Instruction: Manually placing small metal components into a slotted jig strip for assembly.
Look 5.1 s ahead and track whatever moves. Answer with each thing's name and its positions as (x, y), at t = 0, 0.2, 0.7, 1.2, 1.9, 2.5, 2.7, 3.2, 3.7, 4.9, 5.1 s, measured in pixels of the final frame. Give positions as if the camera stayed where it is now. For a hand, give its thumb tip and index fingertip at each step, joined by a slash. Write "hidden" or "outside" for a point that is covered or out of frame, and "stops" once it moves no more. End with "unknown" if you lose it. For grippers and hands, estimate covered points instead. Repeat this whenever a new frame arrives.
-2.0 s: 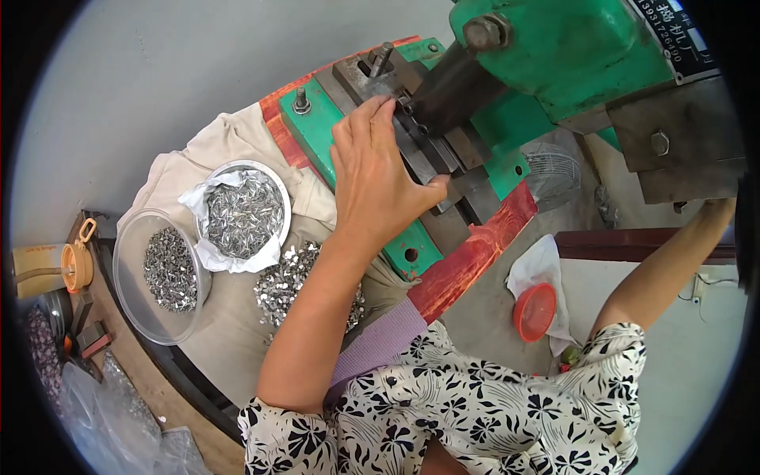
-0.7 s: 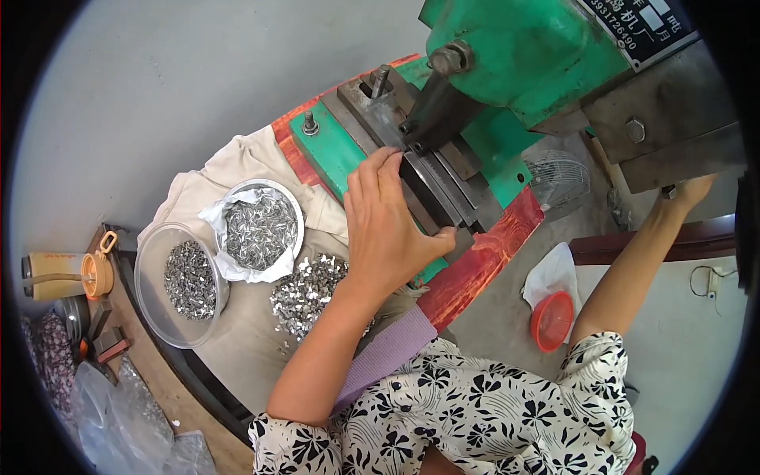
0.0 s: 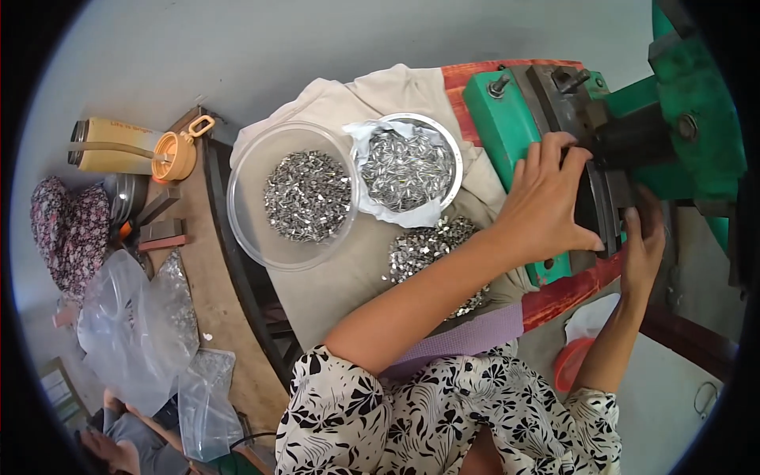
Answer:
slotted metal jig strip: (597, 202) (602, 203) (623, 279) (419, 142) (424, 238) (409, 342) (403, 344) (421, 342) (422, 342) (407, 345) (408, 344)
plain dark metal bar: (607, 202) (610, 206) (628, 291) (421, 133) (495, 316) (526, 298) stops
left hand: (586, 246)/(580, 152) (588, 237)/(583, 157) (604, 283)/(597, 242) (341, 197)/(374, 142) (366, 284)/(401, 248) (387, 359)/(384, 347) (375, 348)/(374, 338) (378, 309)/(378, 302) (370, 306)/(367, 303) (391, 357)/(389, 346) (396, 357)/(391, 345)
right hand: (632, 213)/(633, 195) (609, 247)/(613, 251) (627, 335)/(627, 312) (474, 148)/(462, 98) (530, 294)/(521, 288) (528, 302)/(535, 289) (440, 317)/(434, 305) (411, 313)/(409, 305) (405, 356)/(403, 348) (426, 337)/(424, 328) (410, 307)/(406, 299)

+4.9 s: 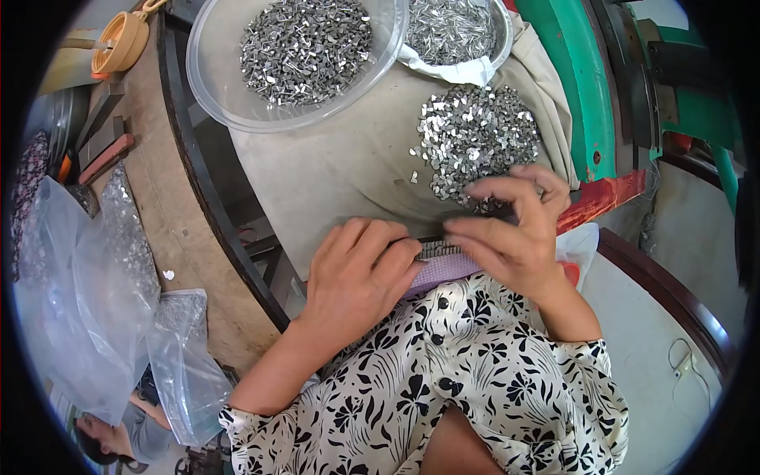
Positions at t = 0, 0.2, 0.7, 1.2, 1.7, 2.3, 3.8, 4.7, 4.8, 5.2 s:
left hand: (412, 266)/(411, 251) (417, 266)/(414, 250) (413, 271)/(407, 252) (409, 272)/(404, 249) (410, 271)/(406, 253) (424, 271)/(419, 251) outside (387, 222)/(388, 209) (392, 213)/(397, 199) (418, 194)/(423, 180)
right hand: (455, 238)/(456, 225) (436, 198)/(435, 186) (418, 197)/(422, 188) (442, 233)/(444, 220) (441, 208)/(442, 201) (423, 199)/(415, 191) (445, 205)/(443, 200) (447, 224)/(447, 214) (452, 225)/(450, 212) (458, 217)/(458, 209)

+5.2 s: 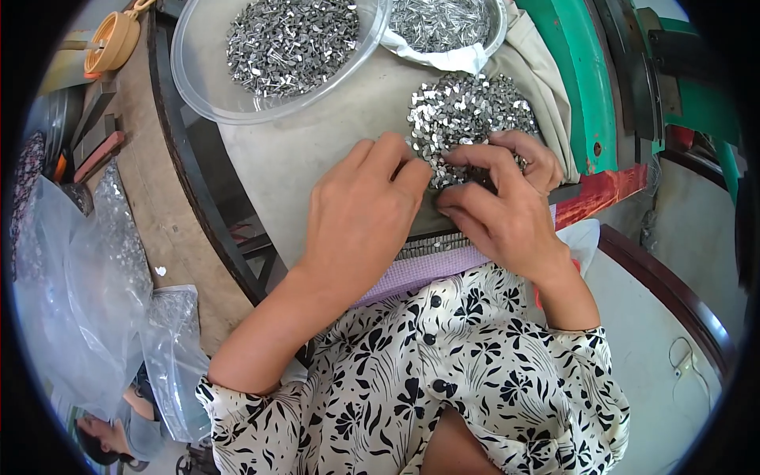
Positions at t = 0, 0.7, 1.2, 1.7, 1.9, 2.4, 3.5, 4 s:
slotted metal jig strip: (433, 245) (433, 245) (436, 243) (441, 243) (450, 240) stops
left hand: (410, 187)/(415, 173) (400, 197)/(404, 186) (410, 262)/(415, 250) (424, 262)/(422, 245) (437, 266)/(434, 246) (438, 258)/(439, 242) (429, 261)/(429, 250) (436, 262)/(435, 246)
right hand: (452, 212)/(452, 203) (471, 231)/(472, 219) (448, 208)/(444, 198) (465, 213)/(468, 204) (479, 238)/(484, 230) (480, 249)/(485, 237) (471, 253)/(473, 245) (473, 215)/(472, 204)

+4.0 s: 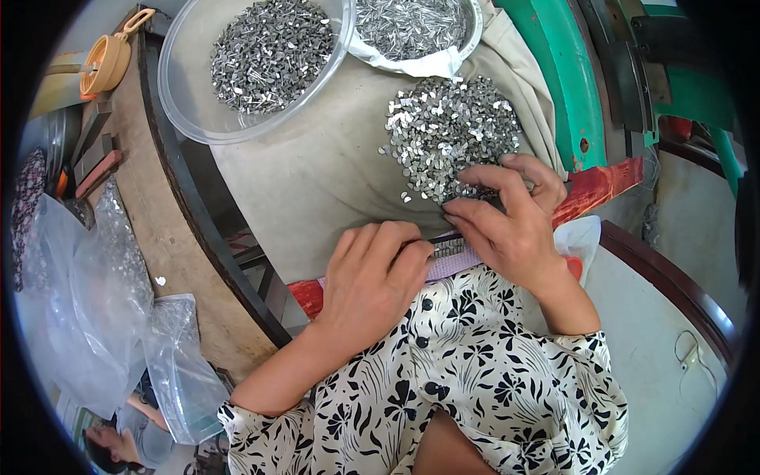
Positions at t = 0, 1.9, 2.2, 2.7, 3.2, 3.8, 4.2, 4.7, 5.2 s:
slotted metal jig strip: (438, 247) (433, 249) (438, 250) (430, 250) (438, 247) (428, 252) (430, 249) (432, 246) (422, 250)
left hand: (424, 266)/(420, 250) (420, 265)/(418, 254) (427, 263)/(424, 251) (422, 271)/(413, 247) (422, 264)/(420, 250) (420, 270)/(411, 251) (420, 269)/(413, 254) (426, 270)/(426, 253) (423, 270)/(437, 252)
right hand: (459, 218)/(457, 207) (435, 213)/(433, 206) (460, 254)/(455, 243) (415, 193)/(414, 184) (468, 239)/(478, 229) (444, 261)/(446, 246) (468, 222)/(468, 211) (463, 219)/(459, 213) (454, 221)/(458, 218)

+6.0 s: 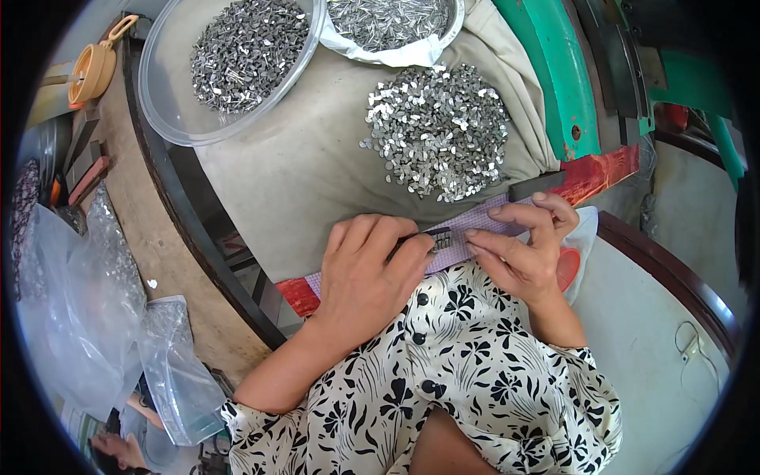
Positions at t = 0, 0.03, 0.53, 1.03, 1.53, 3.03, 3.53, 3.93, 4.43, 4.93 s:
slotted metal jig strip: (436, 240) (436, 240) (432, 243) (395, 254) (415, 245) (399, 251) stops
left hand: (422, 261)/(424, 243) (423, 259)/(425, 243) (419, 261)/(419, 238) (370, 277)/(360, 255) (397, 262)/(394, 249) (375, 277)/(374, 259) (393, 265)/(388, 253) (385, 274)/(369, 245) (378, 270)/(374, 254) (386, 271)/(377, 253)
right hand: (469, 249)/(468, 237) (471, 248)/(470, 236) (460, 253)/(455, 245) (445, 260)/(437, 253) (460, 257)/(453, 249) (432, 257)/(431, 248) (452, 254)/(449, 245) (457, 257)/(464, 237) (454, 259)/(462, 233) (453, 263)/(461, 238)

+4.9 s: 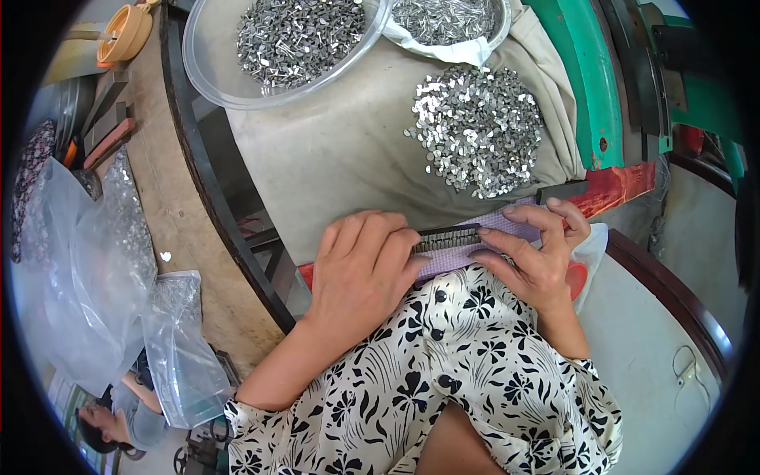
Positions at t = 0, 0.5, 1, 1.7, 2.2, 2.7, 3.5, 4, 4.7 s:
slotted metal jig strip: (430, 241) (423, 243) (436, 227) (435, 227) (433, 226) (429, 228) (436, 235) (429, 231) (424, 230)
left hand: (413, 262)/(407, 244) (381, 267)/(375, 242) (391, 251)/(393, 230) (391, 247)/(390, 223) (391, 246)/(387, 221) (387, 247)/(383, 222) (389, 255)/(387, 229) (383, 253)/(382, 229) (391, 252)/(392, 224)
right hand: (476, 261)/(487, 237) (482, 246)/(488, 227) (492, 236)/(497, 221) (491, 237)/(501, 216) (489, 235)/(498, 215) (482, 237)/(492, 217) (483, 246)/(495, 226) (489, 247)/(492, 230) (459, 210)/(458, 201)

